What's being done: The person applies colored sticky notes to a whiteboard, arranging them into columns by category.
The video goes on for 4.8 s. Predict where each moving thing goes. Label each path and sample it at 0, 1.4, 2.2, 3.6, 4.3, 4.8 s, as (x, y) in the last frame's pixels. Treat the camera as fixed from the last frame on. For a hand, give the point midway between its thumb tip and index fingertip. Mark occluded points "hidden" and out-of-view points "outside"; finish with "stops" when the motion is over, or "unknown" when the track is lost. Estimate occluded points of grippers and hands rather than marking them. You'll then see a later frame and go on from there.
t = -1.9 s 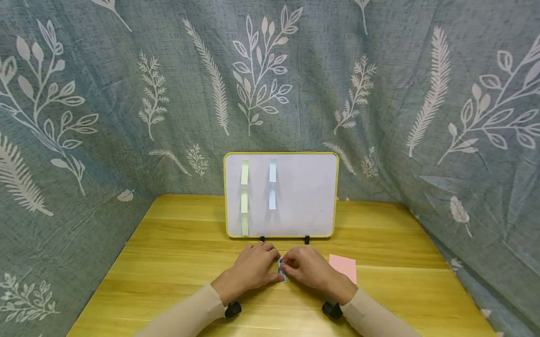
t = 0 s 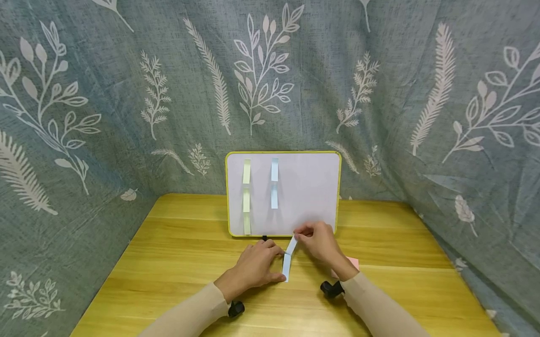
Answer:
blue sticky note strip: (292, 244) (281, 222) (274, 220) (273, 223) stops
left hand: (291, 263) (285, 253) (274, 237) stops
right hand: (300, 232) (290, 228) (281, 225) stops

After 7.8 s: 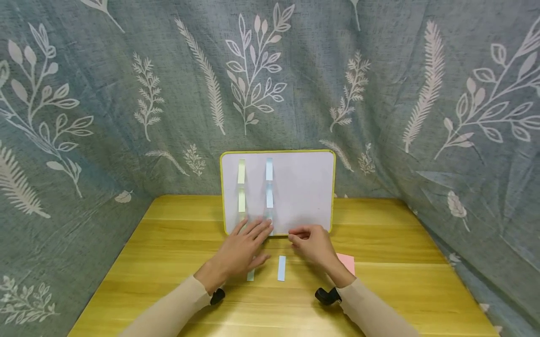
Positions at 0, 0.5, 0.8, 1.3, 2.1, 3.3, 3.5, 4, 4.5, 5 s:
square pink sticky note pad: (346, 264) (346, 264) (346, 264) (337, 265) (322, 272) (306, 276) stops
square pink sticky note: hidden hidden hidden hidden hidden (305, 269) (305, 267) (306, 265) (306, 261) (306, 257)
left hand: (278, 238) (287, 253) (294, 258) (308, 265) (322, 269) (304, 270) stops
right hand: (294, 233) (311, 242) (324, 248) (340, 262) (324, 270) (313, 267) (313, 265) (314, 259) (314, 255) (315, 249)

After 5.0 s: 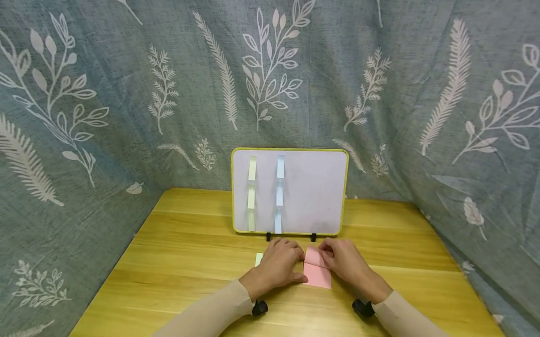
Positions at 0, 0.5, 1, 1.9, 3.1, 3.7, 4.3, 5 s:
square pink sticky note: (315, 257) (316, 254) (321, 251) (332, 215) (321, 176) (315, 168) stops
left hand: (310, 267) (310, 265) (312, 269) (313, 269) (301, 183) (299, 158) (305, 155) (306, 155)
right hand: (324, 249) (326, 245) (332, 241) (344, 215) (330, 183) (323, 175) (320, 173) (319, 175)

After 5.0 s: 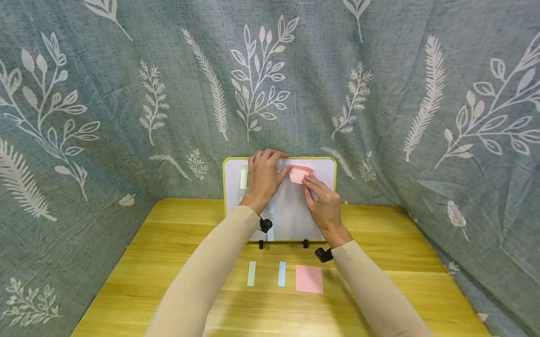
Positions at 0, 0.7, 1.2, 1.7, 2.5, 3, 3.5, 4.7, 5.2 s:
left hand: (295, 162) (296, 160) (295, 161) (296, 161) (296, 162) (295, 162) (292, 165) (305, 231) (303, 257)
right hand: (308, 182) (305, 184) (299, 184) (297, 185) (309, 182) (319, 181) (329, 194) (321, 232) (313, 256)

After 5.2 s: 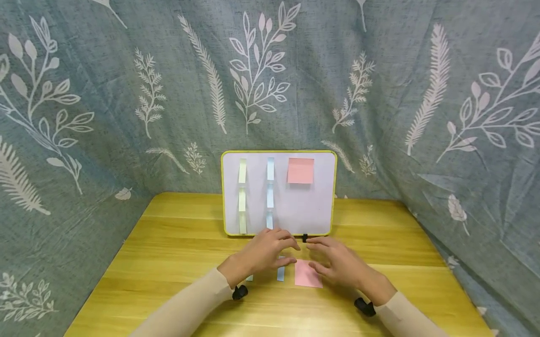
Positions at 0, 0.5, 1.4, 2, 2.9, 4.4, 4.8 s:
left hand: (302, 252) (301, 265) (303, 273) (303, 275) (302, 273) (305, 269) (305, 268)
right hand: (313, 251) (310, 269) (309, 275) (310, 278) (310, 278) (312, 261) (313, 249)

